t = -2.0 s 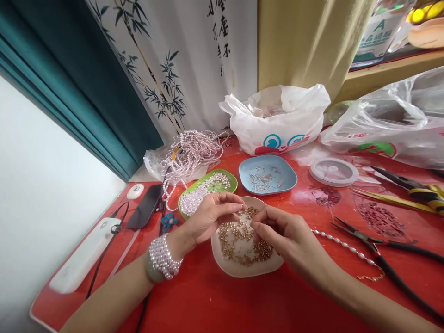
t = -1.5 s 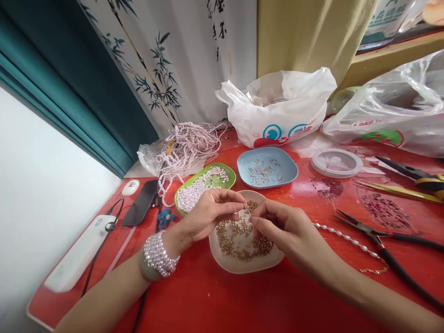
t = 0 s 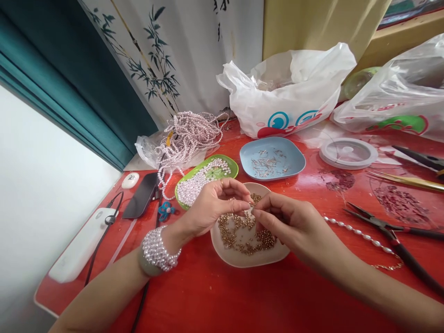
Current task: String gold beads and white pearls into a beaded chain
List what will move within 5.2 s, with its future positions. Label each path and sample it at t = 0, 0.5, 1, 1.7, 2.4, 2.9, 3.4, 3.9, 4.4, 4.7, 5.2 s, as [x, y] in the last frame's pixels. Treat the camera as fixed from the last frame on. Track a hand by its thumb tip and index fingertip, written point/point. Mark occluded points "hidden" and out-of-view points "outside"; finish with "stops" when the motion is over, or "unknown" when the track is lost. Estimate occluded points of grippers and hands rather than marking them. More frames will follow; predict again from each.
pearl and gold bead chain: [362, 235] [352, 237] [357, 237] [364, 239] [363, 238] [369, 241] outside outside hidden hidden [332, 259]
left hand: [252, 204]/[247, 194] [223, 234]/[229, 247] [232, 228]/[241, 228] [246, 208]/[245, 203] [245, 206]/[249, 203] [249, 212]/[250, 205] [265, 213]/[257, 205] [351, 256]/[320, 238] unknown
right hand: [258, 212]/[258, 224] [254, 213]/[255, 223] [255, 217]/[256, 230] [257, 225]/[262, 238] [256, 223]/[262, 235] [255, 223]/[259, 236] [274, 223]/[278, 242] [331, 257]/[321, 267] unknown

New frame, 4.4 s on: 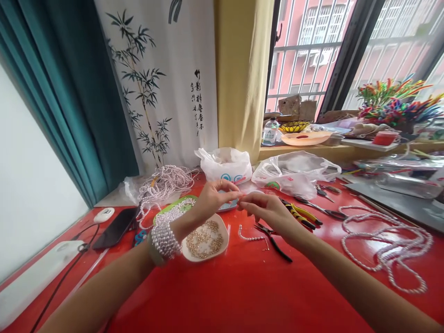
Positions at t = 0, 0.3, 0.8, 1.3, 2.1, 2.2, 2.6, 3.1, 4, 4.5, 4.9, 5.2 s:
pearl and gold bead chain: [248, 239] [250, 231] [236, 232] [231, 235] [238, 245] [238, 247] [237, 248] [236, 249] [245, 238] [253, 221] [237, 220] [229, 215]
left hand: [243, 194]/[240, 197] [236, 177]/[234, 179] [209, 227]/[212, 227] [214, 233]/[215, 235] [225, 222]/[224, 221] [225, 222]/[223, 221] [223, 221]/[222, 219] [224, 222]/[223, 218] [237, 192]/[239, 190] [255, 205]/[254, 204] [244, 197]/[241, 200] [229, 190]/[225, 193]
right hand: [242, 203]/[238, 207] [246, 189]/[246, 197] [234, 210]/[233, 213] [231, 215]/[231, 219] [232, 227]/[232, 236] [231, 229]/[232, 238] [230, 231]/[231, 240] [228, 229]/[228, 238] [238, 196]/[236, 201] [250, 169]/[250, 174] [236, 164]/[234, 169] [228, 169]/[223, 175]

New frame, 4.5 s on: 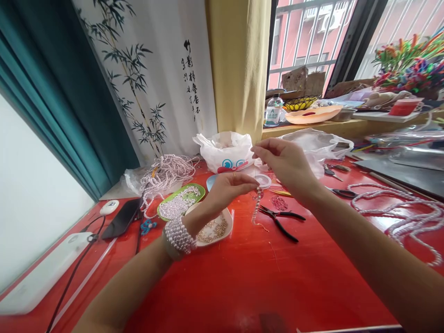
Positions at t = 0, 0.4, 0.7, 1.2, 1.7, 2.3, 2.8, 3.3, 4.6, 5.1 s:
pearl and gold bead chain: [257, 203] [240, 203] [231, 198] [211, 189] [199, 187] [200, 189] [201, 189] [205, 189] [209, 191] [212, 194]
left hand: [258, 186]/[258, 186] [246, 178]/[243, 181] [230, 172]/[225, 175] [200, 168]/[199, 172] [181, 161]/[177, 164] [182, 163]/[179, 166] [184, 164]/[179, 166] [187, 167]/[183, 169] [196, 173]/[191, 173] [200, 176]/[196, 177]
right hand: [252, 147]/[252, 154] [236, 144]/[234, 150] [227, 150]/[222, 158] [216, 191]/[210, 198] [218, 198]/[205, 205] [215, 209]/[205, 217] [217, 211]/[215, 218] [220, 209]/[218, 218] stops

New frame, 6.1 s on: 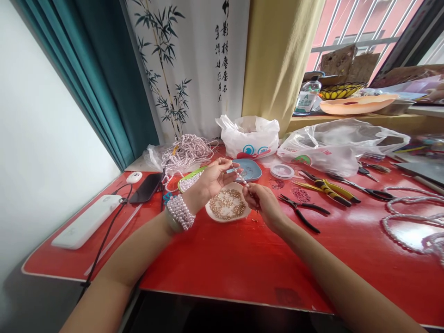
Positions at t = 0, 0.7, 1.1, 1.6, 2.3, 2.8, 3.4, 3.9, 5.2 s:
pearl and gold bead chain: [245, 183] [249, 184] [251, 188] [258, 205] [264, 216] [267, 217] [269, 219] [265, 213] [274, 210]
left hand: [231, 163]/[229, 164] [236, 164]/[232, 165] [239, 168]/[234, 167] [242, 169]/[238, 170] [246, 170]/[241, 172] [248, 171]/[241, 173] [249, 172]/[242, 174] [258, 190]/[257, 191] [214, 175]/[214, 173]
right hand: [247, 189]/[247, 197] [251, 187]/[248, 194] [251, 187]/[248, 194] [250, 185]/[248, 194] [249, 184]/[249, 196] [249, 182]/[252, 199] [248, 181]/[257, 202] [253, 177]/[249, 178] [260, 172]/[260, 175]

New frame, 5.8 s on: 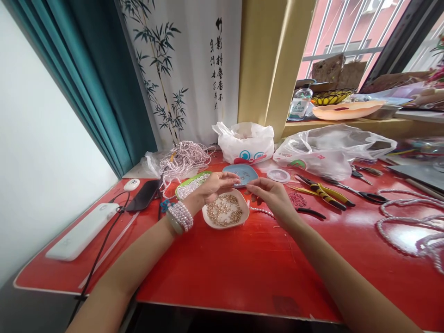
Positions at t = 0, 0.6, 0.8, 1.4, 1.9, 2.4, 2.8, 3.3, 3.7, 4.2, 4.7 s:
pearl and gold bead chain: [262, 211] [263, 214] [262, 213] [262, 213] [259, 213] [262, 215] [264, 214] [266, 221] stops
left hand: [238, 182]/[238, 179] [243, 182]/[245, 178] [244, 183]/[247, 179] [245, 184]/[248, 181] [246, 185]/[246, 181] [247, 185]/[246, 184] [246, 181]/[245, 181] [231, 203]/[233, 202] [232, 208]/[232, 208] [232, 203]/[232, 203] [234, 207]/[233, 207]

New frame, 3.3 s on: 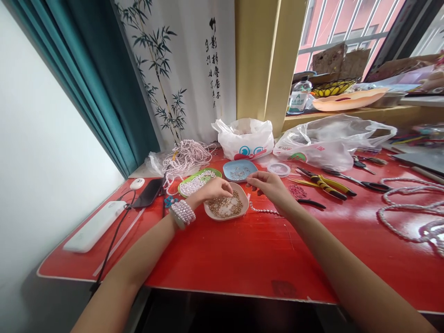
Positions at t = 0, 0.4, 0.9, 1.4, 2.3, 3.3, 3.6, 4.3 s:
pearl and gold bead chain: [265, 211] [264, 210] [264, 211] [263, 210] [255, 212] stops
left hand: [232, 197]/[233, 196] [233, 202]/[233, 202] [233, 197]/[233, 198] [235, 201]/[233, 201] [238, 180]/[236, 183] [235, 179]/[233, 181] [216, 172]/[212, 177] [204, 179]/[206, 181]
right hand: [246, 178]/[248, 184] [245, 179]/[247, 185] [245, 179]/[247, 185] [244, 181]/[246, 187] [239, 187]/[242, 193] [237, 187]/[240, 191] stops

